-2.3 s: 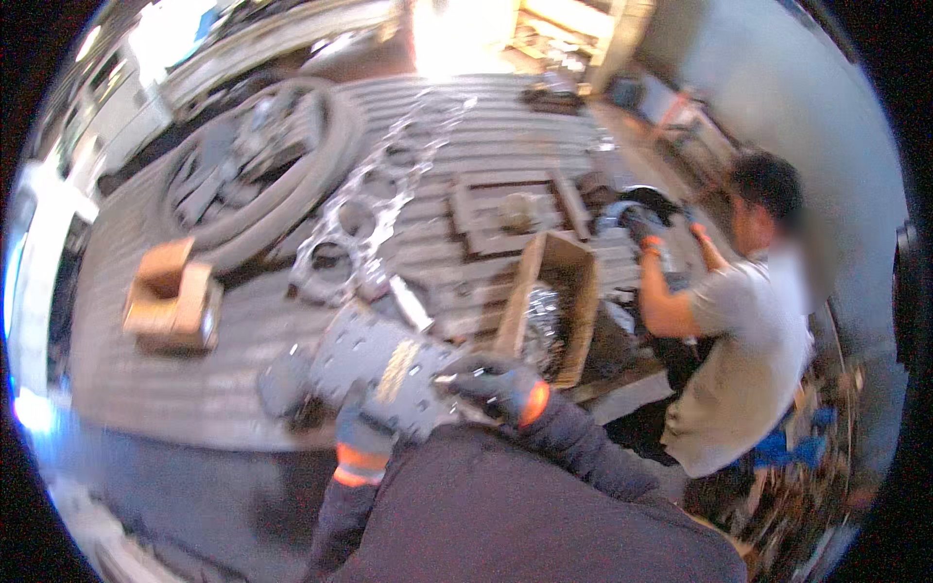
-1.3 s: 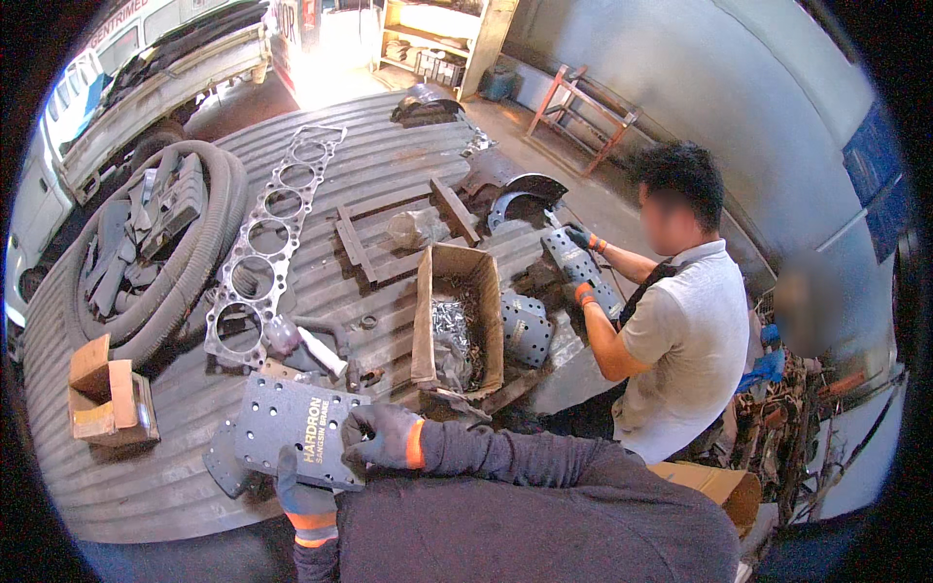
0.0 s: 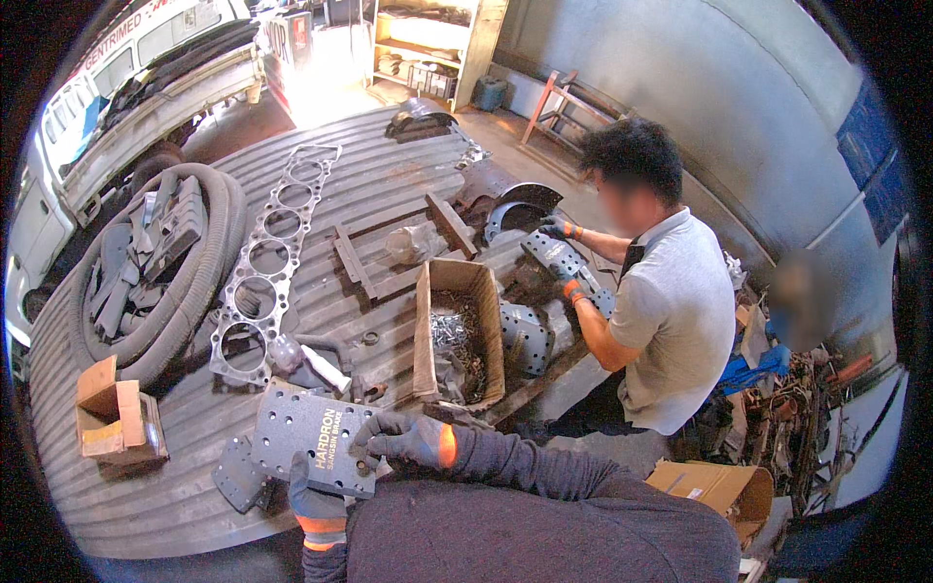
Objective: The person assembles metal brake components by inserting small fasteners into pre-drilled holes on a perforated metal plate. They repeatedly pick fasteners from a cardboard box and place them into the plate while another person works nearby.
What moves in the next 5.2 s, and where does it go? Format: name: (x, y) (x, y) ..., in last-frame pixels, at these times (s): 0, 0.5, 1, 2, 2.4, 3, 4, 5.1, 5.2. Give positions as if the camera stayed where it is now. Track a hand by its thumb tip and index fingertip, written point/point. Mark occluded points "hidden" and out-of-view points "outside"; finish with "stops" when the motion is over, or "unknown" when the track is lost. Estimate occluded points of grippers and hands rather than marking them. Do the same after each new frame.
grey perforated HARDRON brake lining: (316, 439) (315, 444) (316, 441) (315, 442) (300, 419) (297, 425) (297, 428) (295, 437) (300, 438)
small silver rivet: hidden hidden hidden hidden (364, 434) hidden (378, 422) (344, 454) (350, 451)
left hand: (295, 460)/(314, 446) (293, 463)/(313, 449) (297, 464)/(308, 445) (294, 463)/(309, 446) (298, 448)/(305, 430) (314, 457)/(312, 439) (283, 454)/(293, 431) (293, 453)/(299, 436) (294, 454)/(300, 439)
right hand: (368, 447)/(357, 448) (369, 449)/(357, 450) (373, 429)/(363, 429) (364, 434)/(354, 440) (377, 433)/(363, 434) (362, 458)/(353, 457) (384, 425)/(372, 413) (344, 453)/(333, 454) (354, 447)/(348, 447)

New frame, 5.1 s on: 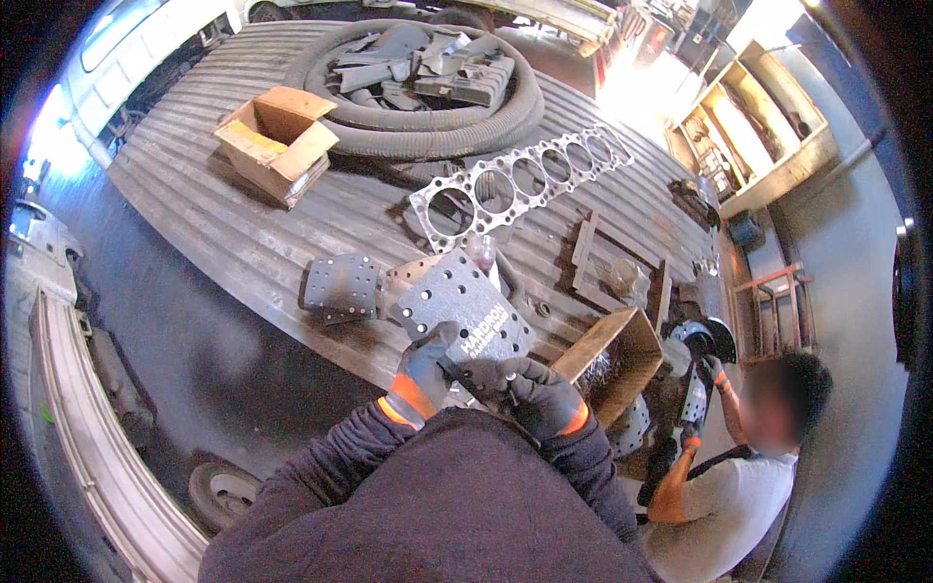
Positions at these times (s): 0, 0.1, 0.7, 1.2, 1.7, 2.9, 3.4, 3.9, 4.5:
grey perforated HARDRON brake lining: (464, 321) (464, 324) (470, 328) (467, 327) (425, 321) (339, 288) (346, 291) (361, 296) (346, 276)
left hand: (450, 329)/(464, 322) (447, 330)/(461, 324) (457, 334)/(470, 328) (456, 334)/(469, 328) (423, 354)/(424, 331) (355, 315)/(364, 312) (353, 315)/(367, 316) (355, 306)/(369, 305) (330, 284)/(345, 283)
right hand: (515, 378)/(499, 369) (524, 381)/(514, 375) (476, 385)/(476, 380) (472, 387)/(472, 384) (436, 385)/(429, 375) (363, 348)/(365, 338) (371, 354)/(384, 343) (398, 340)/(413, 335) (501, 445)/(500, 437)

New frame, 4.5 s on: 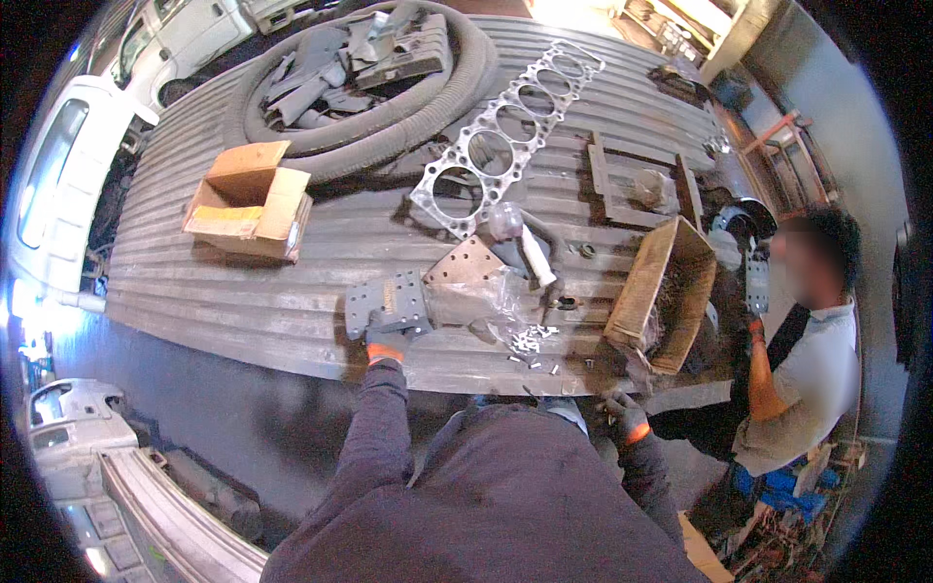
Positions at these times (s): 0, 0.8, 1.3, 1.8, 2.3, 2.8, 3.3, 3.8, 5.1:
grey perforated HARDRON brake lining: (388, 303) (401, 312) (405, 317) (437, 341) stops
left hand: (374, 315)/(387, 307) (400, 331)/(405, 327) (406, 344)/(411, 340) (435, 363)/(438, 360) (456, 366)/(449, 357) (431, 354)/(408, 329) (422, 354)/(402, 328) (463, 328)/(453, 308) (597, 354)/(588, 338)
right hand: (603, 405)/(599, 397) (613, 396)/(610, 391) (594, 392)/(591, 385) (561, 378)/(554, 373) (583, 373)/(577, 368) (598, 379)/(592, 374) (602, 383)/(598, 378) (611, 385)/(605, 380) (699, 367)/(695, 365)

